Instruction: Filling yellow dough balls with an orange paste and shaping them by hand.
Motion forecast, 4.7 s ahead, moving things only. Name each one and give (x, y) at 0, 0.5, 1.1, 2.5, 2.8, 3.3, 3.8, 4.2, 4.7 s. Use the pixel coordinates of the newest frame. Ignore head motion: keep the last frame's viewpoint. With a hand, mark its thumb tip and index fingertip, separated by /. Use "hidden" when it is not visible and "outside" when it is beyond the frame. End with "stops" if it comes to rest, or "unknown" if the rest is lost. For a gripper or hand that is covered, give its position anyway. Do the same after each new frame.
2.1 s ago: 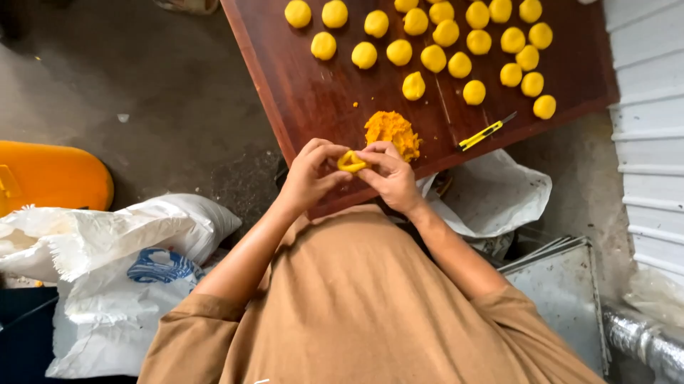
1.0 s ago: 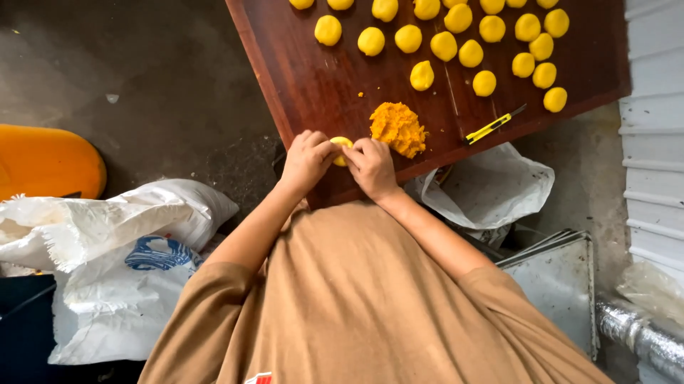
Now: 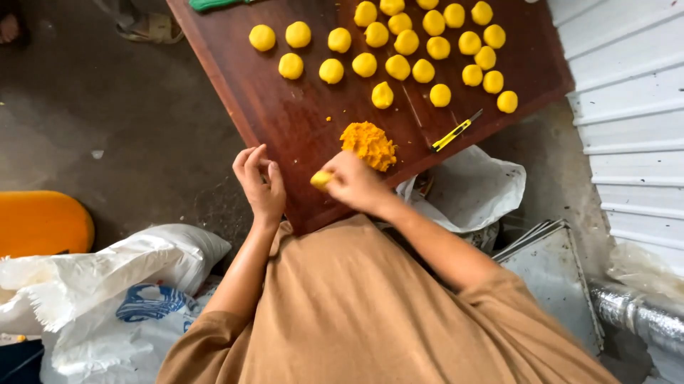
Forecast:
yellow dough ball: (322, 179) (406, 99) (403, 105) stops
yellow dough ball: (383, 95) (383, 95) (298, 161) (295, 162) (288, 162) (292, 163) (316, 146) (320, 143) (325, 147)
left hand: (272, 163)/(263, 145) (278, 168)/(277, 151) (309, 179)/(297, 146) (292, 170)/(286, 144) (291, 171)/(284, 158) (294, 165)/(287, 149) (306, 140)/(308, 129) (322, 149)/(313, 129) (325, 149)/(317, 132)
right hand: (331, 181)/(323, 175) (400, 89)/(406, 77) (324, 158)/(328, 139) (358, 150)/(358, 134) (346, 146)/(346, 125) (351, 138)/(352, 130) (331, 155)/(332, 137) (332, 161)/(319, 143) (343, 155)/(344, 121)

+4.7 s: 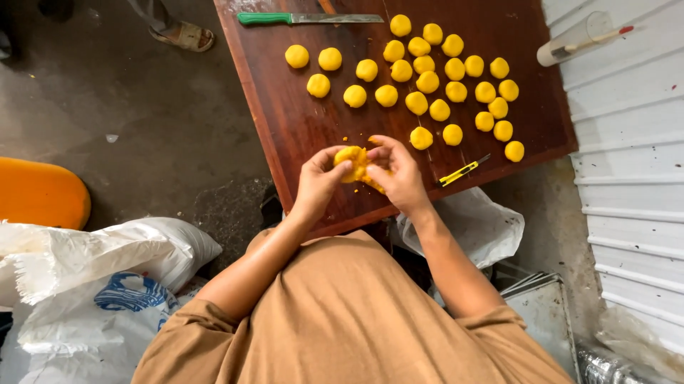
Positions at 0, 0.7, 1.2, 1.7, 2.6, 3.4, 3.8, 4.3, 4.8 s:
yellow dough ball: (351, 162) (362, 166) (360, 183) (347, 182) (352, 229) (340, 198) (326, 152) (340, 185) (339, 190)
left hand: (350, 163)/(344, 147) (368, 177)/(363, 154) (356, 185)/(362, 171) (328, 196)/(346, 162) (335, 240)/(349, 220) (329, 200)/(335, 183) (315, 159)/(322, 143) (329, 197)/(339, 177) (334, 193)/(335, 191)
right hand: (367, 171)/(373, 140) (369, 174)/(371, 163) (373, 186)/(372, 176) (362, 180)/(360, 173) (369, 236)/(365, 221) (354, 216)/(355, 193) (323, 172)/(340, 146) (348, 198)/(355, 181) (342, 206)/(343, 193)

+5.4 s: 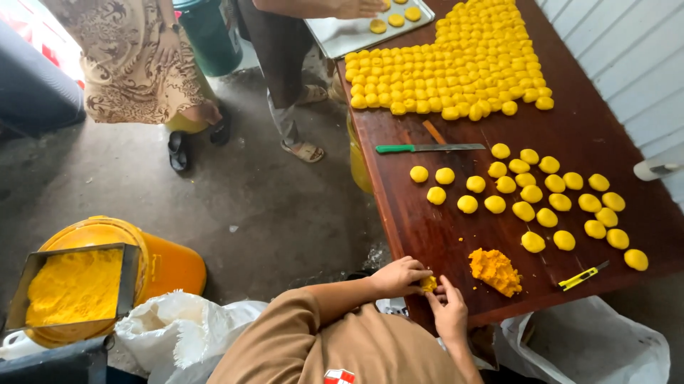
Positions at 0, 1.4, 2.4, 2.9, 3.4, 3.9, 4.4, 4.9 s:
yellow dough ball: (427, 284) (419, 287) (478, 224) stops
yellow dough ball: hidden hidden hidden (390, 119) (413, 198) (414, 212) stops
left hand: (421, 293)/(430, 273) (423, 298)/(427, 278) (414, 115)/(419, 101) (394, 121)/(391, 106) (411, 196)/(412, 187) (430, 300)/(450, 258) (449, 320)/(455, 283) (416, 252)/(424, 226)
right hand: (429, 296)/(440, 279) (444, 312)/(446, 296) (460, 319)/(470, 311) (462, 318)/(467, 311) (463, 326)/(465, 318) (469, 345)/(470, 306) (492, 332)/(491, 310) (462, 342)/(462, 333)

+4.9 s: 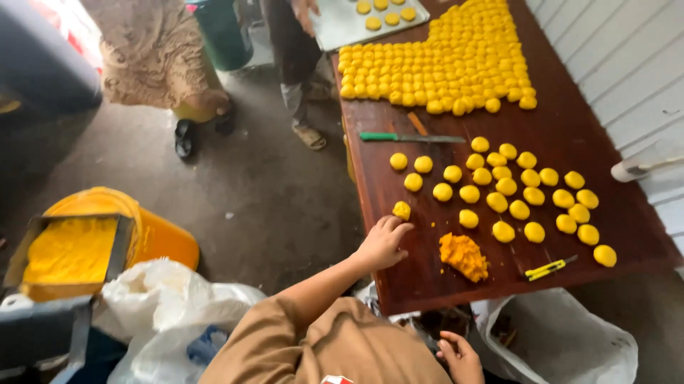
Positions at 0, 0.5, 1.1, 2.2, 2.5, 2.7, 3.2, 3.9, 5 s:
yellow dough ball: (401, 211) (403, 229) hidden (399, 252) (401, 254) (391, 261) (383, 266) (385, 266) (391, 269)
left hand: (401, 252)/(410, 226) (402, 232)/(408, 220) (389, 256)/(393, 235) (394, 244)/(390, 234) (401, 259)/(396, 254) (388, 263)/(382, 251) (380, 265)/(378, 259) (382, 265)/(380, 260) (386, 268)/(388, 258)
right hand: (443, 343)/(443, 335) (443, 334)/(445, 323) (472, 321)/(468, 310) (433, 254)/(431, 245) (443, 260)/(442, 251) (442, 253)/(441, 248) (443, 258)/(443, 255) (450, 261)/(444, 254) (459, 258)/(457, 253)

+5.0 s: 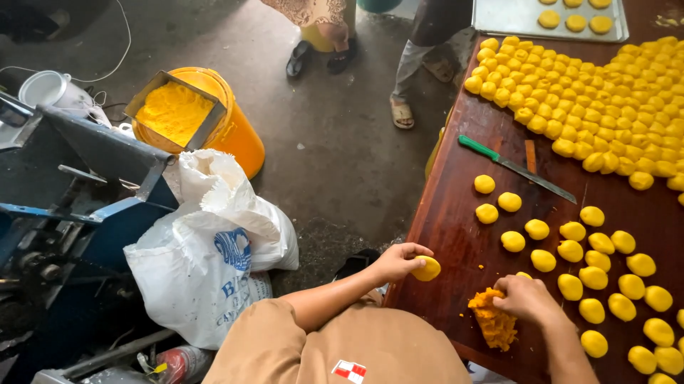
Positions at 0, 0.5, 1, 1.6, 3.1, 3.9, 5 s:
yellow dough ball: (425, 268) (433, 264) (502, 282) (506, 294) (442, 278) (438, 278) (426, 232)
left hand: (422, 263)/(429, 256) (427, 256)/(436, 252) (491, 275)/(501, 265) (505, 297)/(517, 281) (436, 282)/(437, 275) (437, 272)/(449, 258) (429, 233)/(432, 221)
right hand: (501, 301)/(501, 295) (526, 303)/(517, 291) (498, 291)/(515, 284) (504, 303)/(524, 290) (443, 285)/(446, 281) (452, 309)/(458, 296) (484, 310)/(494, 302)

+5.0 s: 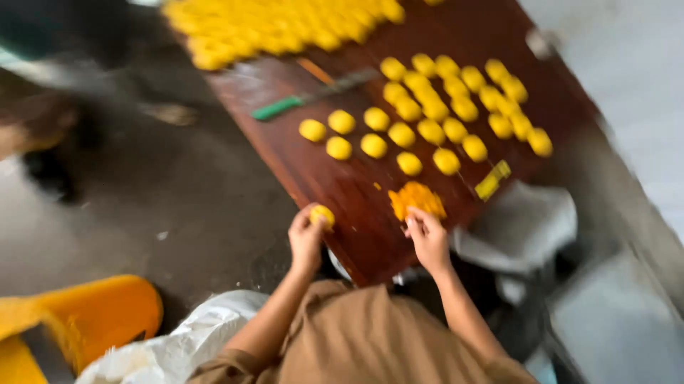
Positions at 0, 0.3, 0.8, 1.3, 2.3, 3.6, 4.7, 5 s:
yellow dough ball: (322, 218) (363, 164) (375, 202) (374, 184) stops
yellow dough ball: hidden hidden hidden hidden hidden (383, 234) (361, 204) (337, 208)
yellow dough ball: hidden hidden hidden hidden hidden (401, 229) (474, 184) (474, 184)
left hand: (324, 218)/(316, 206) (364, 173)/(368, 157) (377, 184)/(381, 192) (361, 221)/(345, 221) (301, 126)/(295, 113) (386, 232)/(394, 209) (371, 209)/(357, 177) (397, 197)/(387, 162)
right hand: (410, 221)/(409, 209) (450, 275)/(449, 264) (443, 275)/(439, 265) (435, 272)/(429, 262) (373, 215)/(368, 206) (409, 231)/(399, 221) (462, 230)/(476, 216) (468, 216)/(480, 200)

